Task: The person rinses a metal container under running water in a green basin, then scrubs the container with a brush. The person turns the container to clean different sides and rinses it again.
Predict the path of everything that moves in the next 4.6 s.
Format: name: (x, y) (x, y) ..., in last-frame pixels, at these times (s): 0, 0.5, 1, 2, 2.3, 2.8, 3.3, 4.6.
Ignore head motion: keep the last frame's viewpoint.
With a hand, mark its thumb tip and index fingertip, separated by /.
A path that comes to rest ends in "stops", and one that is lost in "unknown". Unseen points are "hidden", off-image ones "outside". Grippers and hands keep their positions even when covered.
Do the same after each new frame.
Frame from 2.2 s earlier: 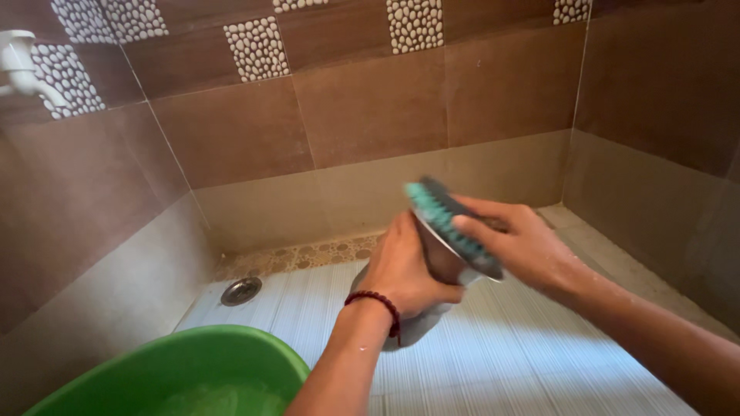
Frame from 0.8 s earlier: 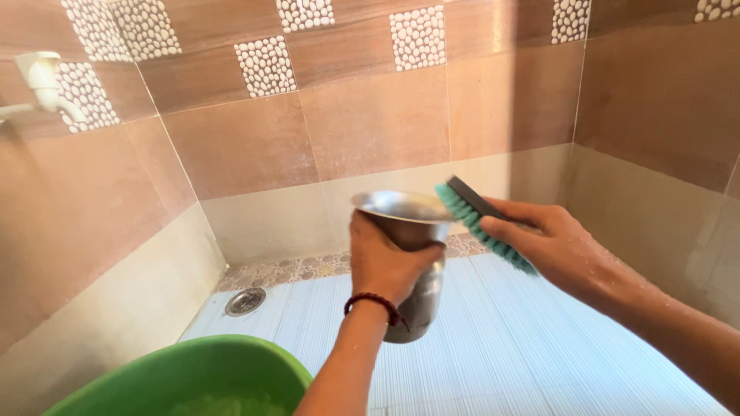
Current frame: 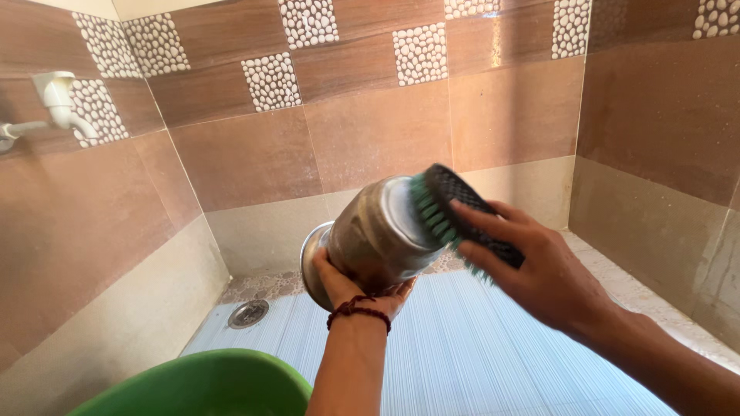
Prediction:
stainless steel jug: (370, 240) (365, 237) (363, 242) (379, 243) (383, 249) (370, 251) (381, 253) (424, 253)
black scrub brush with teal bristles: (462, 220) (448, 228) (450, 228) (467, 235) (484, 253) (445, 247) (454, 237) (485, 242)
left hand: (318, 250)/(354, 260) (314, 237)/(358, 239) (319, 242)/(356, 260) (330, 241)/(370, 262) (336, 242)/(373, 265) (330, 248)/(372, 256) (344, 242)/(382, 259) (398, 205)/(421, 224)
right hand: (462, 254)/(449, 206) (456, 280)/(436, 231) (454, 269)/(442, 221) (472, 247)/(463, 218) (477, 251)/(471, 228) (458, 291)/(438, 238) (459, 281)/(444, 238) (491, 234)/(482, 220)

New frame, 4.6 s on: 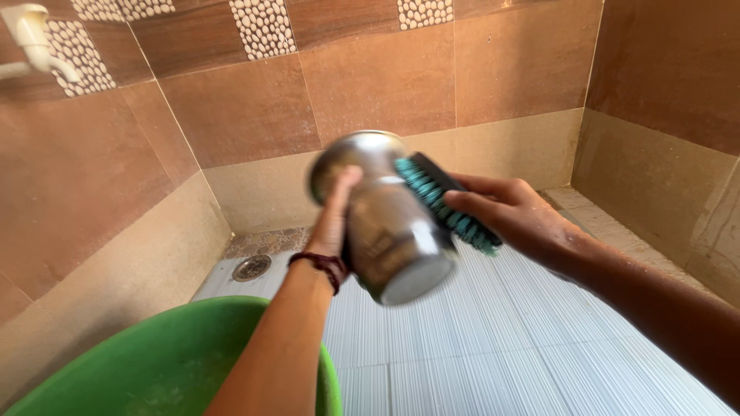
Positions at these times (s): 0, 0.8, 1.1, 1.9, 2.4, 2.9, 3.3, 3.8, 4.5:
stainless steel jug: (385, 217) (392, 212) (395, 207) (419, 206) (397, 188) (391, 205) (400, 205) (412, 202) (397, 201)
black scrub brush with teal bristles: (446, 202) (447, 176) (454, 178) (464, 166) (449, 154) (419, 155) (432, 152) (465, 170) (468, 200)
left hand: (351, 166)/(383, 186) (340, 156)/(385, 173) (350, 157)/(392, 175) (376, 149)/(398, 187) (334, 145)/(387, 150) (332, 154)/(389, 167) (342, 152)/(396, 166) (348, 147)/(405, 163) (327, 148)/(390, 162)
right hand: (451, 193)/(444, 178) (461, 168)/(445, 177) (463, 166)/(446, 170) (477, 164)/(467, 143) (466, 154)/(452, 148) (439, 166)/(430, 144) (451, 163)/(442, 144) (472, 160)/(458, 165) (464, 165)/(452, 174)

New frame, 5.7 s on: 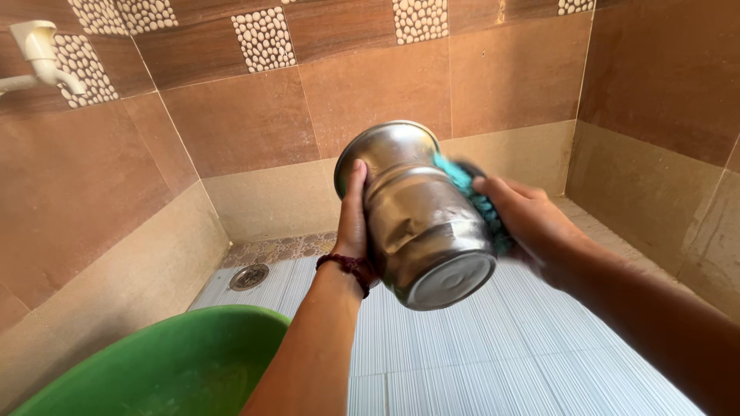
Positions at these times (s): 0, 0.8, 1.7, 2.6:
stainless steel jug: (416, 215) (428, 233) (439, 206) (420, 254)
black scrub brush with teal bristles: (479, 202) (465, 199) (513, 205) (446, 208)
left hand: (356, 159)/(412, 178) (375, 177)/(418, 198) (390, 161)/(353, 193) (353, 207)/(376, 227)
right hand: (478, 174)/(467, 182) (468, 186)/(462, 174) (512, 172)/(495, 190) (446, 236)/(436, 210)

